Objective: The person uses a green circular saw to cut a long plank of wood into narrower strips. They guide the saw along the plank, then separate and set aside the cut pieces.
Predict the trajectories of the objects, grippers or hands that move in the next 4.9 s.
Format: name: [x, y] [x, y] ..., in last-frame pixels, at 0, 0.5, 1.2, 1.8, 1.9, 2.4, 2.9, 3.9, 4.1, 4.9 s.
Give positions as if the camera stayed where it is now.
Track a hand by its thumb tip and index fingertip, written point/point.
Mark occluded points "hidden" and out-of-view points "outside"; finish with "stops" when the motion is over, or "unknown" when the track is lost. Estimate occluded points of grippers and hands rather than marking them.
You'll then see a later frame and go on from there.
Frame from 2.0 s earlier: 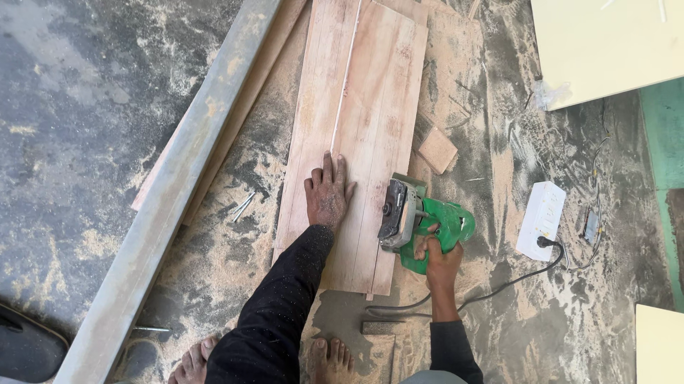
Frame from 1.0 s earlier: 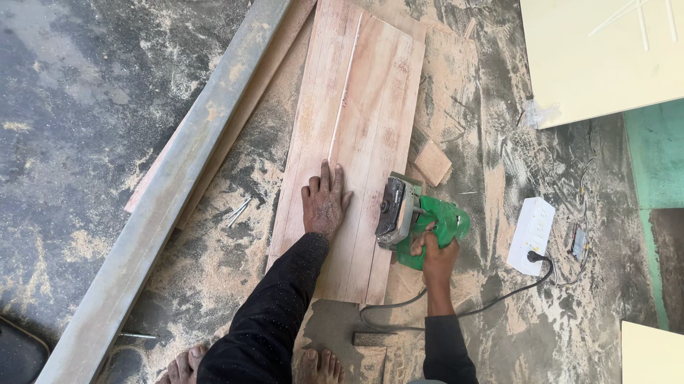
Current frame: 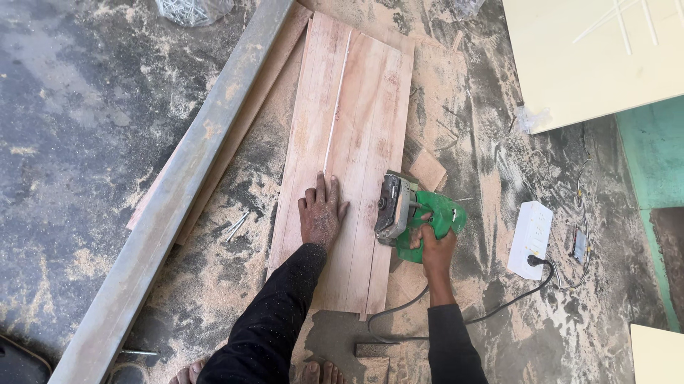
green circular saw: [419, 213] [417, 214] [413, 211] [401, 206] [399, 205] [403, 207] [401, 204] [413, 231] [413, 234] [415, 229]
wide wooden plank: [359, 173] [357, 174] [347, 170] [335, 165] [334, 165] [333, 166] [333, 171] [346, 184] [349, 183] [350, 179]
left hand: [347, 200]/[331, 176] [344, 197]/[328, 172] [331, 193]/[318, 168] [311, 191]/[305, 169] [310, 189]/[304, 169] [305, 179]/[301, 163] [329, 135]/[323, 115] [346, 136]/[323, 117] stops
right hand: [423, 225]/[424, 217] [418, 220]/[419, 214] [403, 214]/[404, 209] [386, 213]/[393, 208] [385, 212]/[394, 206] [393, 209]/[384, 203] [394, 204]/[389, 196] [417, 247]/[412, 237] [412, 250]/[414, 239] [417, 245]/[417, 234]

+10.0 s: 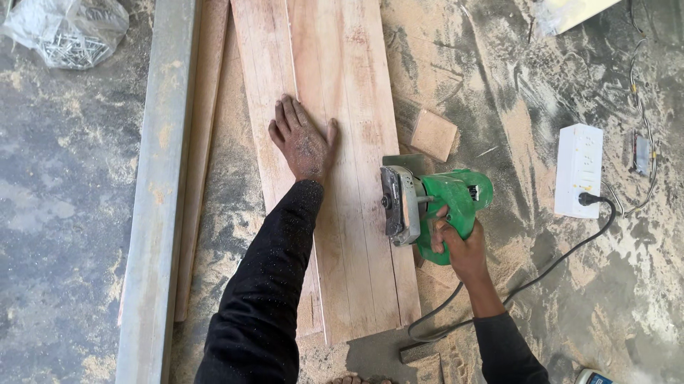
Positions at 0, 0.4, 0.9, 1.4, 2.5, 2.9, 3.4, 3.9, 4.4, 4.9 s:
green circular saw: [434, 205] [433, 204] [434, 203] [433, 204] [438, 195] [436, 187] [434, 175] [432, 163] [429, 153] [427, 139]
right hand: [441, 224]/[440, 216] [442, 226]/[439, 214] [439, 222]/[437, 213] [441, 221]/[439, 214] [451, 214]/[447, 205] [448, 202]/[446, 194] [444, 188]/[442, 182] [442, 175]/[440, 169] [440, 161]/[438, 156] [435, 146]/[434, 140]

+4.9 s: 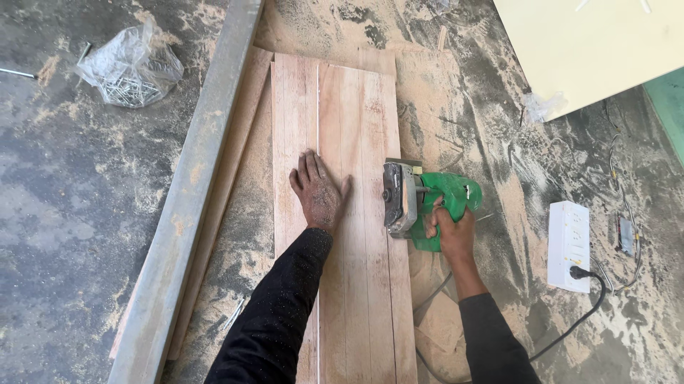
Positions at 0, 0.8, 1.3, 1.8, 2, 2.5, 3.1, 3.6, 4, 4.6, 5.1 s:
green circular saw: [430, 202] [426, 177] [424, 164] [423, 152] [423, 148] [421, 136] [420, 123] [419, 112] [418, 106] [417, 91] [425, 82]
wide wooden plank: [359, 222] [359, 220] [360, 218] [359, 218] [359, 216] [358, 216] [358, 212] [357, 211] [357, 209] [355, 205] [349, 200]
left hand: [349, 173]/[312, 151] [347, 184]/[310, 161] [349, 183]/[312, 162] [349, 184]/[311, 161] [349, 185]/[312, 162] [349, 185]/[312, 164] [349, 186]/[311, 164] [349, 186]/[311, 165] [349, 187]/[311, 165] [349, 188]/[311, 166] [346, 186]/[306, 163]
right hand: [436, 209]/[436, 204] [433, 193]/[433, 188] [432, 180]/[431, 175] [431, 167]/[429, 163] [430, 163]/[430, 159] [429, 149]/[428, 146] [426, 133]/[426, 131] [424, 120]/[424, 119] [424, 112]/[424, 112] [422, 98]/[420, 93] [429, 96]/[430, 85]

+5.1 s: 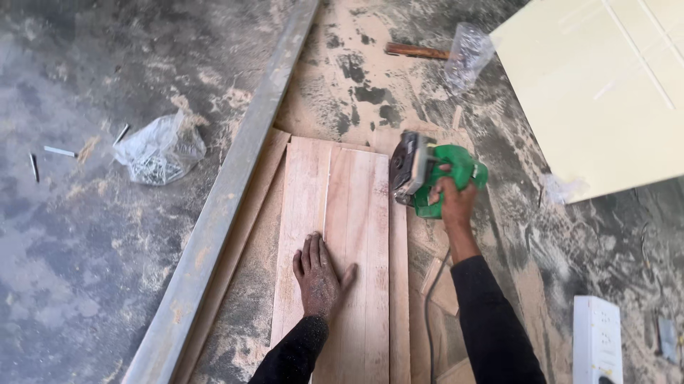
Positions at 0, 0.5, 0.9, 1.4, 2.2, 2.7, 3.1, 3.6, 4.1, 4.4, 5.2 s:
green circular saw: [436, 173] [522, 266] [545, 308] [553, 355] stops
wide wooden plank: [356, 277] [346, 295] [339, 296] [341, 299] [336, 294] [332, 290] [332, 288] [342, 291] [350, 307] [354, 290] [361, 290]
narrow cut wood strip: [399, 279] [399, 279] [399, 279] [399, 279] [399, 290] [442, 325] [452, 352] [465, 381] stops
left hand: [354, 263]/[316, 236] [345, 261]/[309, 232] [346, 252]/[308, 222] [342, 327]/[312, 283] [317, 368]/[293, 328] [303, 371]/[280, 331] [325, 359]/[291, 311] [333, 365]/[300, 313] outside/[309, 330] [353, 366]/[315, 311] [360, 366]/[323, 311]
right hand: [442, 179]/[443, 168] [560, 272]/[555, 280] [576, 312]/[567, 302] [528, 368]/[503, 364] outside/[423, 382] outside outside outside/[374, 383] outside outside/[387, 378] outside/[396, 377]

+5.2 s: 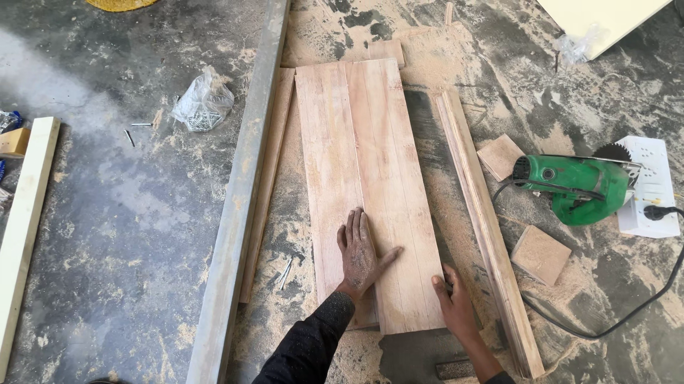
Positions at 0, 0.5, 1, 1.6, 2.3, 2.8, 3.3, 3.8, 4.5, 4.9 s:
green circular saw: [575, 183] [575, 183] [575, 183] [575, 183] [575, 183] [577, 186] [618, 181] [508, 313] [492, 338] [491, 340]
wide wooden plank: [391, 192] [394, 198] [397, 184] [401, 202] [398, 187] [394, 183] [394, 183] [402, 194] [411, 203] [410, 202]
left hand: [402, 251]/[361, 214] [408, 257]/[370, 217] [411, 249]/[374, 208] [410, 242]/[373, 201] [406, 233]/[373, 201] [395, 210]/[365, 185] [393, 207]/[368, 184] [395, 203]/[371, 181] [402, 203]/[375, 181] [402, 202]/[376, 181]
right hand: [435, 278]/[445, 266] [441, 284]/[448, 273] [442, 273]/[452, 261] [439, 265]/[447, 255] [445, 272]/[452, 262] [633, 217]/[588, 196] [669, 185]/[657, 179] [558, 332]/[536, 312] [553, 370]/[530, 360] [552, 371]/[529, 360]

